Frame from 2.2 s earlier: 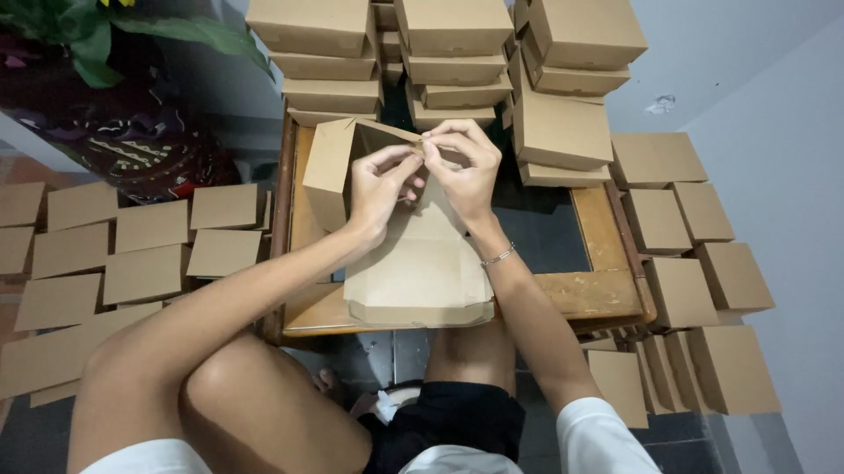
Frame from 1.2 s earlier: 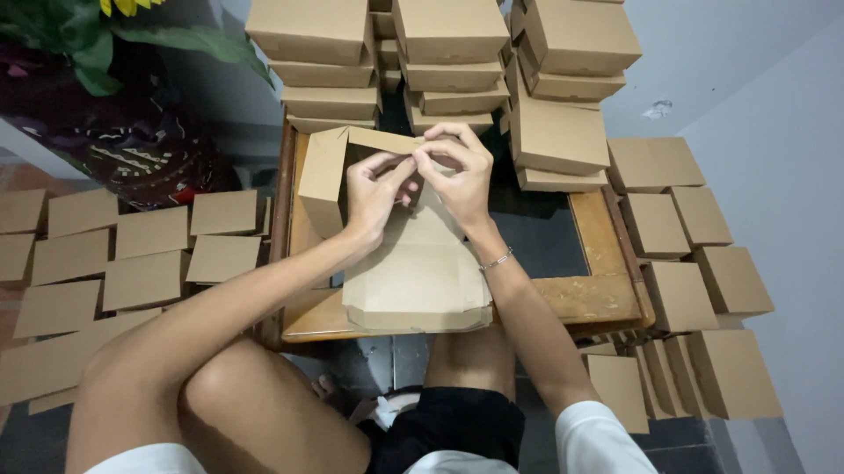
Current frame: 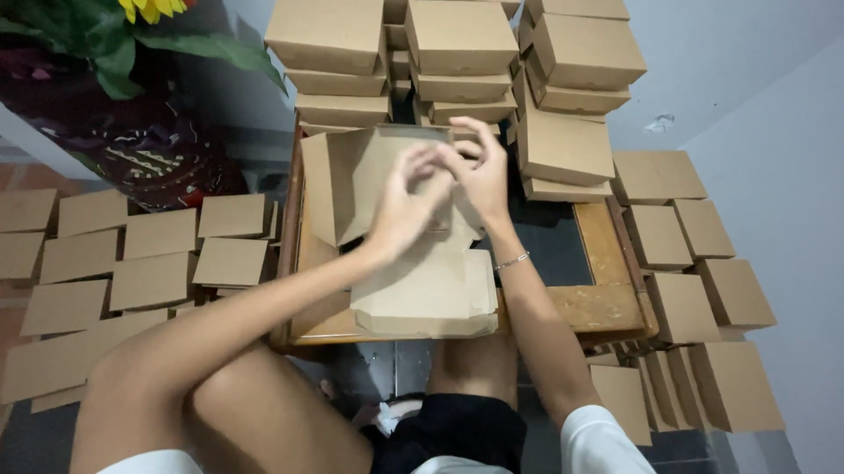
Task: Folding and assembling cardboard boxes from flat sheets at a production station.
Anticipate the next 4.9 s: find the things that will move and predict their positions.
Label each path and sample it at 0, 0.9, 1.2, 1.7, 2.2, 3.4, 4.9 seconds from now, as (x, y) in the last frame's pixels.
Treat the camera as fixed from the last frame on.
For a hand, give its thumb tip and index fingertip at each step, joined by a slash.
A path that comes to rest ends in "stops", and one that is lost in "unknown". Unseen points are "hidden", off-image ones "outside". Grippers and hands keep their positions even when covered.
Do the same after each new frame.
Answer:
brown cardboard box: (382, 182) (418, 175) (411, 167) (416, 183) (414, 185) (422, 187) (424, 176)
left hand: (454, 177)/(428, 146) (400, 202)/(379, 113) (417, 182)/(395, 123) (419, 173)/(412, 143) (426, 179)/(423, 150) (398, 149)/(411, 148) (395, 129)/(400, 118)
right hand: (440, 147)/(454, 115) (484, 133)/(473, 135) (460, 147)/(442, 118) (470, 172)/(425, 124) (445, 191)/(421, 129) (462, 196)/(432, 129) (498, 131)/(449, 120)

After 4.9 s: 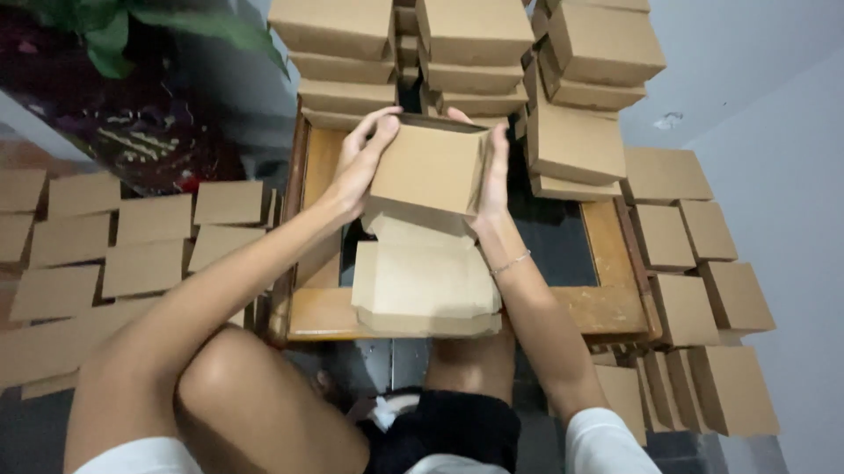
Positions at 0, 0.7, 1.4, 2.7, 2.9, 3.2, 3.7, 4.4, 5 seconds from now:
brown cardboard box: (429, 167) (407, 165) (410, 144) (425, 169) (420, 165) (419, 148) (421, 164) stops
left hand: (400, 117)/(405, 106) (394, 144)/(367, 111) (416, 172)/(383, 121) (410, 203)/(395, 150) (411, 192)/(405, 133) (406, 184)/(380, 132) (400, 202)/(375, 177) (413, 193)/(389, 160) (407, 188)/(406, 137)
right hand: (506, 123)/(455, 110) (431, 164)/(460, 116) (429, 154)/(450, 113) (392, 178)/(404, 136) (403, 186)/(426, 129) (429, 156)/(461, 100) (380, 198)/(385, 141) (417, 167)/(447, 118) (410, 166)/(445, 117)

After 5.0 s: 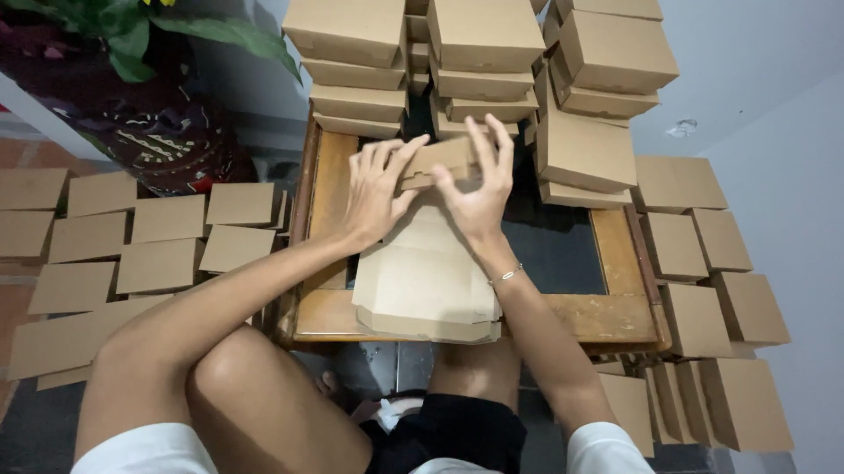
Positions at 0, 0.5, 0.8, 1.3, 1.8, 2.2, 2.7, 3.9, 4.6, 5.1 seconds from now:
brown cardboard box: (438, 162) (438, 157) (431, 150) (442, 142) (568, 146) (634, 152) (620, 147) (620, 138) stops
left hand: (424, 188)/(424, 137) (416, 159)/(386, 116) (413, 163)/(373, 116) (422, 167)/(383, 110) (528, 180)/(516, 113) (601, 180)/(589, 120) (592, 174)/(578, 121) (423, 192)/(410, 148) (436, 180)/(432, 145) (426, 175)/(429, 144)
right hand: (428, 166)/(465, 118) (471, 150)/(484, 120) (461, 152)/(476, 119) (473, 153)/(494, 119) (594, 181)/(629, 153) (661, 183)/(692, 161) (625, 181)/(678, 162) (451, 184)/(455, 158) (448, 183)/(450, 156) (452, 181)/(458, 149)

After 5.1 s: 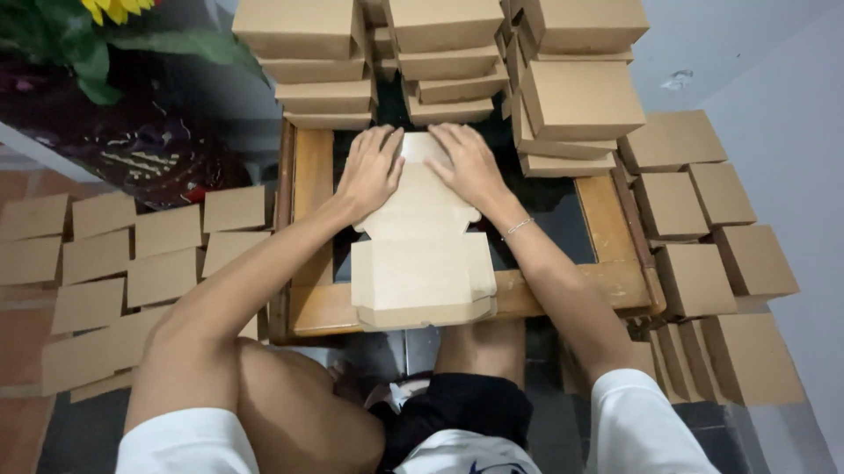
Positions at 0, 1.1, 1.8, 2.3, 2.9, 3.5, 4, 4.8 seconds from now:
left hand: (402, 160)/(401, 129) (387, 159)/(387, 122) (385, 155)/(386, 120) (388, 159)/(396, 124) (368, 157)/(377, 127) (364, 161)/(375, 135) (362, 159)/(355, 154) (364, 163)/(354, 160)
right hand: (428, 162)/(430, 130) (445, 158)/(444, 129) (442, 156)/(443, 130) (443, 156)/(444, 130) (449, 154)/(450, 128) (453, 149)/(456, 138) (451, 152)/(445, 135) (455, 155)/(454, 150)

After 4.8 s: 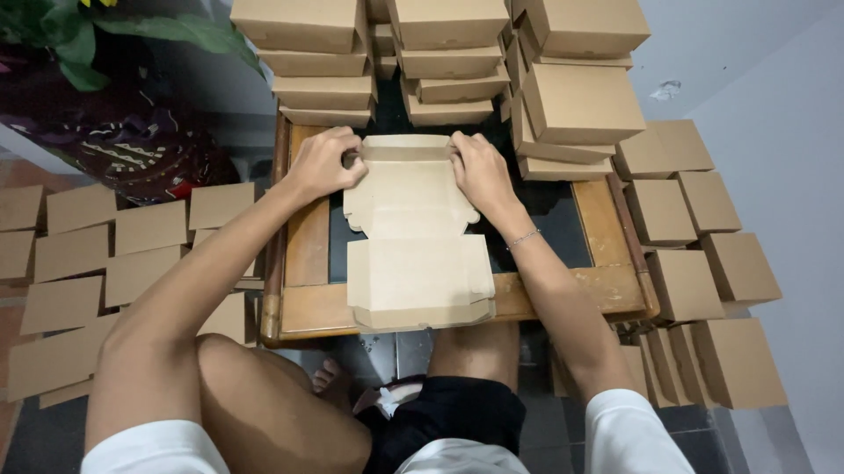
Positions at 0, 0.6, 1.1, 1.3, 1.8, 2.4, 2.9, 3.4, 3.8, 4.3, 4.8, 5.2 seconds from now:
left hand: (362, 163)/(352, 160) (365, 161)/(355, 158) (385, 157)/(375, 153) (397, 164)/(393, 160) (404, 175)/(402, 174) (439, 222)/(436, 192) (455, 263)/(454, 200) (455, 264)/(452, 201) (456, 263)/(452, 207) (452, 264)/(446, 222) (444, 266)/(454, 227) (445, 270)/(442, 228)
right hand: (454, 158)/(453, 153) (446, 156)/(446, 149) (449, 160)/(452, 160) (448, 164)/(449, 167) (438, 184)/(444, 172) (444, 178)/(439, 173) (447, 170)/(433, 174) (430, 166)/(412, 177) (404, 157)/(404, 165) (398, 164)/(406, 174) (391, 174)/(385, 176) (397, 179)/(373, 173)

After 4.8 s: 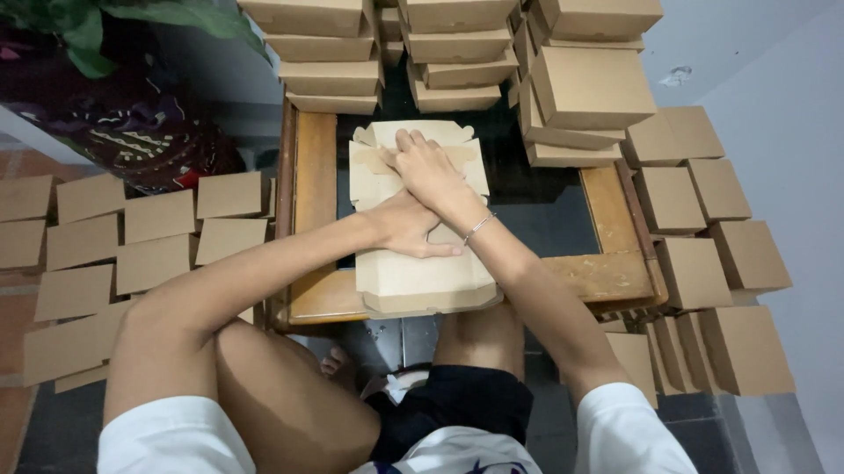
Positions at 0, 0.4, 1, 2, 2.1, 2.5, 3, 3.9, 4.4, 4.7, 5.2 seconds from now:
flat die-cut cardboard sheet: (422, 226) (422, 227) (423, 226) (424, 220) (424, 219) (423, 218) (419, 201) (419, 179) (419, 191) (420, 199) (424, 199)
left hand: (449, 250)/(458, 212) (450, 253)/(446, 213) (454, 251)/(454, 198) (458, 249)/(464, 204) (458, 249)/(464, 205) (457, 248)/(465, 203) (472, 267)/(485, 219) (447, 229)/(435, 177) (448, 228)/(435, 175) (446, 230)/(434, 179) (448, 235)/(447, 218)
right hand: (395, 159)/(389, 162) (401, 164)/(377, 159) (458, 175)/(428, 159) (416, 161)/(418, 132) (416, 149)/(422, 138) (435, 151)/(435, 144) (431, 137)/(433, 123) (441, 108)/(424, 96) (452, 140)/(432, 138) (433, 175)/(421, 166) (427, 158)/(424, 149)

